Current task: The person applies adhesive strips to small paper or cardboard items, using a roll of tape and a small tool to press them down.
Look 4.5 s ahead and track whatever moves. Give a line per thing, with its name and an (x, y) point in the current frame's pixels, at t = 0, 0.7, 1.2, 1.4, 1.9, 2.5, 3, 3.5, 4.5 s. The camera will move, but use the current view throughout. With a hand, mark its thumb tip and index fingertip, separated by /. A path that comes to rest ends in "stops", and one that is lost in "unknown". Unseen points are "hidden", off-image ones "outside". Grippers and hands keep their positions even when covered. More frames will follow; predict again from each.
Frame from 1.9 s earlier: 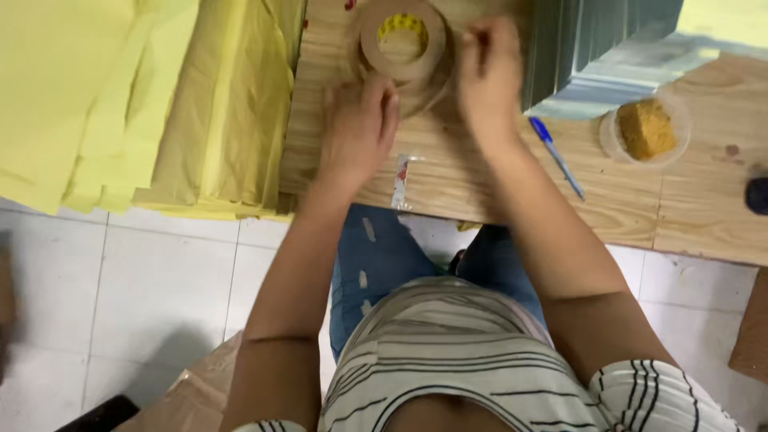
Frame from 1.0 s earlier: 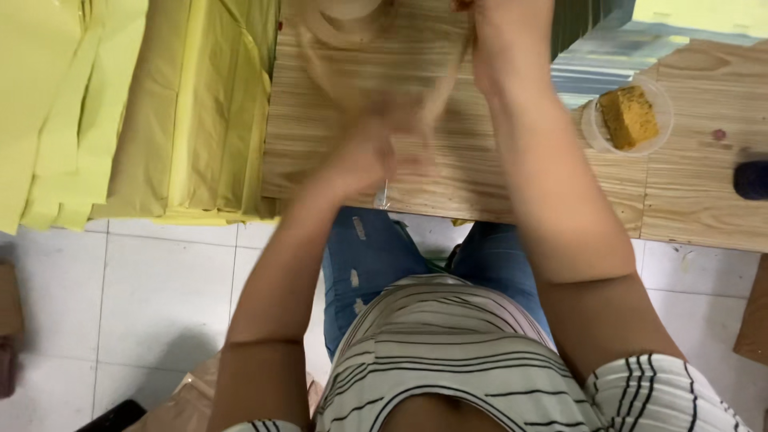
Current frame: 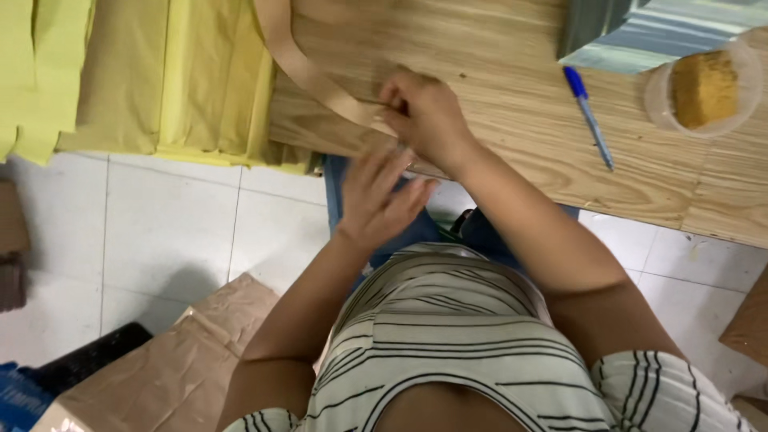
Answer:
roll of brown tape with loose tail: (306, 72) (314, 66) (317, 63) (325, 62) (334, 62) stops
left hand: (416, 158)/(383, 135) (407, 189)/(406, 130) (403, 184)/(401, 128) (405, 189)/(407, 131) (397, 188)/(400, 138) (394, 183)/(401, 133) (393, 165)/(397, 141) (394, 173)/(400, 137) (416, 166)/(399, 120)
right hand: (391, 114)/(390, 96) (443, 108)/(444, 100) (444, 108)/(446, 102) (445, 107)/(447, 101) (428, 132)/(430, 131) (435, 125)/(436, 123) (436, 124)/(438, 124) (410, 166)/(420, 151) (429, 115)/(421, 101)

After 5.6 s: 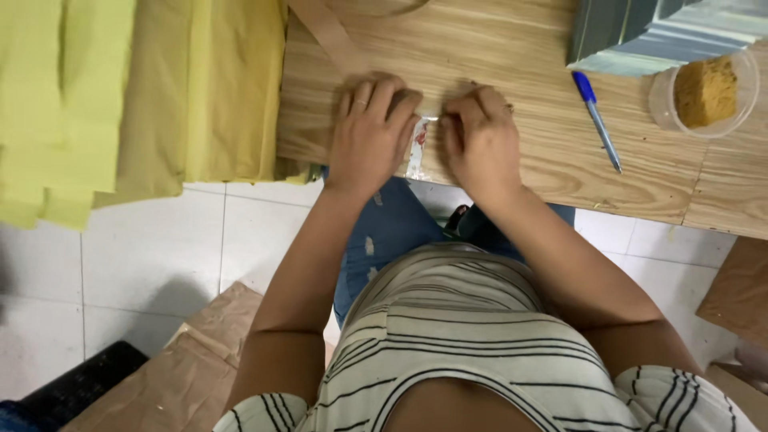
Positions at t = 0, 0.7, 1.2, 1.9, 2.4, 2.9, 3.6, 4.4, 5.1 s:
left hand: (422, 115)/(421, 100) (424, 119)/(425, 103) (432, 116)/(434, 101) (417, 115)/(431, 91) (403, 112)/(422, 91) (430, 115)/(440, 102) (431, 103)/(431, 110) (430, 108)/(431, 106) (450, 106)/(458, 108)
right hand: (446, 121)/(447, 108) (441, 113)/(451, 107) (429, 116)/(447, 102) (451, 121)/(455, 109) (443, 116)/(450, 114) (442, 115)/(448, 115) (482, 133)/(479, 128) (670, 160)/(653, 153) outside

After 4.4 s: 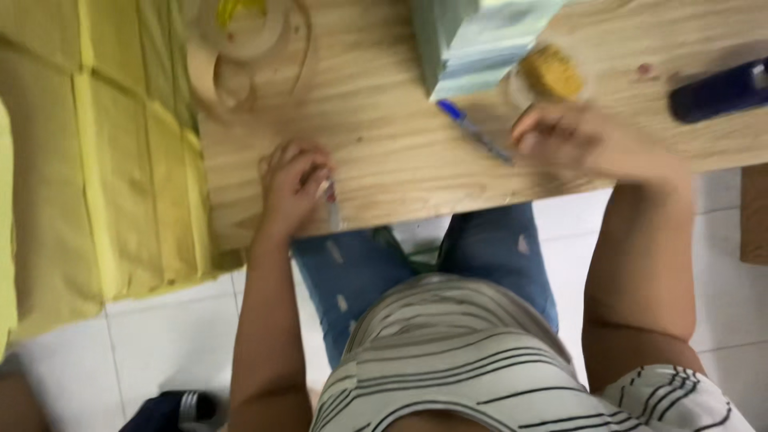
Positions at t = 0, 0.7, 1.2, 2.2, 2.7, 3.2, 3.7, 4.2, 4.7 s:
left hand: (329, 172)/(328, 171) (339, 167)/(346, 166) (346, 158)/(354, 154) (343, 162)/(351, 160) (340, 160)/(349, 158) (340, 168)/(345, 167) (345, 169)/(350, 167) (340, 171)/(344, 169) (344, 169)/(337, 139)
right hand: (531, 147)/(519, 146) outside outside outside outside outside outside outside (614, 45)/(643, 29)

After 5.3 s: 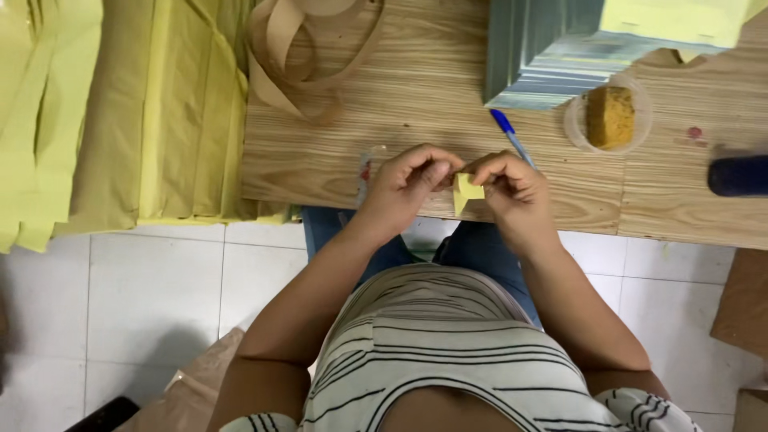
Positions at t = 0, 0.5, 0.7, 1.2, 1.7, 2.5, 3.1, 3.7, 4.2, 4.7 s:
small yellow paper scrap: (467, 190) (444, 188) (438, 197) (441, 185) (438, 180) (441, 180) (427, 203) (412, 169) (383, 159) (376, 155)
left hand: (451, 173)/(457, 165) (440, 177)/(437, 172) (443, 181)/(436, 170) (441, 189)/(436, 179) (426, 179)/(432, 168) (443, 182)/(440, 175) (427, 210)/(423, 211) (375, 145)/(382, 136) (376, 144)/(369, 144) (374, 141)/(369, 143)
right hand: (471, 182)/(474, 184) (460, 183)/(458, 171) (447, 186)/(451, 176) (445, 180)/(444, 179) (438, 184)/(428, 181) (444, 176)/(443, 175) (437, 202)/(433, 204) (421, 167)/(427, 148) (394, 151)/(400, 126) (385, 147)/(390, 122)

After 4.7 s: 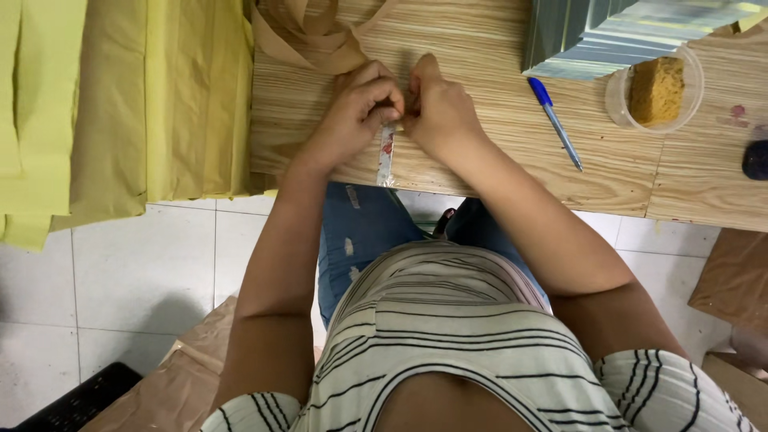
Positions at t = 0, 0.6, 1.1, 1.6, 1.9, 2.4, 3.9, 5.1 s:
left hand: (400, 110)/(396, 112) (400, 109)/(396, 111) (400, 110)/(395, 110) (401, 110)/(396, 110) (402, 110)/(396, 111) (402, 109)/(396, 110) (416, 117)/(409, 116) (412, 156)/(412, 129)
right hand: (407, 115)/(414, 88) (403, 121)/(413, 85) (401, 119)/(414, 96) (403, 123)/(411, 92) (404, 125)/(413, 108) (404, 132)/(406, 125) (446, 124)/(449, 119) (625, 151)/(628, 146)

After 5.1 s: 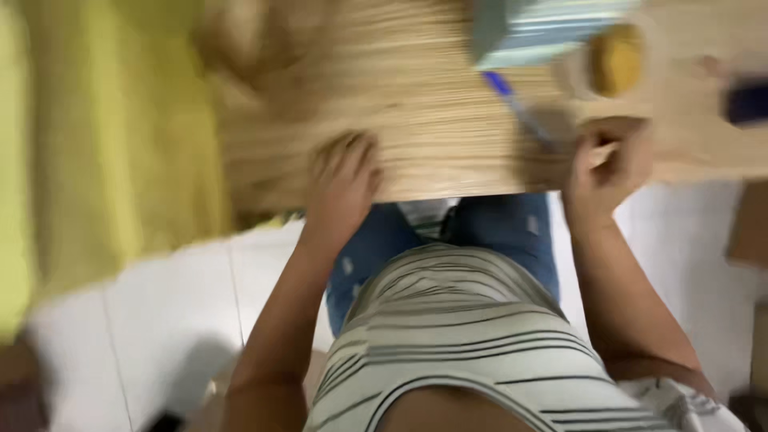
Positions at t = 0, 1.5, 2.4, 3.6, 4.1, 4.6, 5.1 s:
roll of brown tape with loose tail: (264, 42) (264, 42) (264, 42) (264, 42) (264, 42) (264, 42) (273, 87)
left hand: (381, 171)/(376, 145) (324, 136)/(333, 113) (350, 131)/(340, 106) (339, 134)/(336, 132) (376, 208)/(370, 186) (375, 206)/(364, 188) (314, 123)/(310, 114)
right hand: (587, 127)/(589, 122) (571, 122)/(562, 93) (380, 130)/(396, 123) (409, 146)/(428, 155) (409, 145)/(428, 152) (498, 87)/(490, 99) (450, 161)/(455, 177)

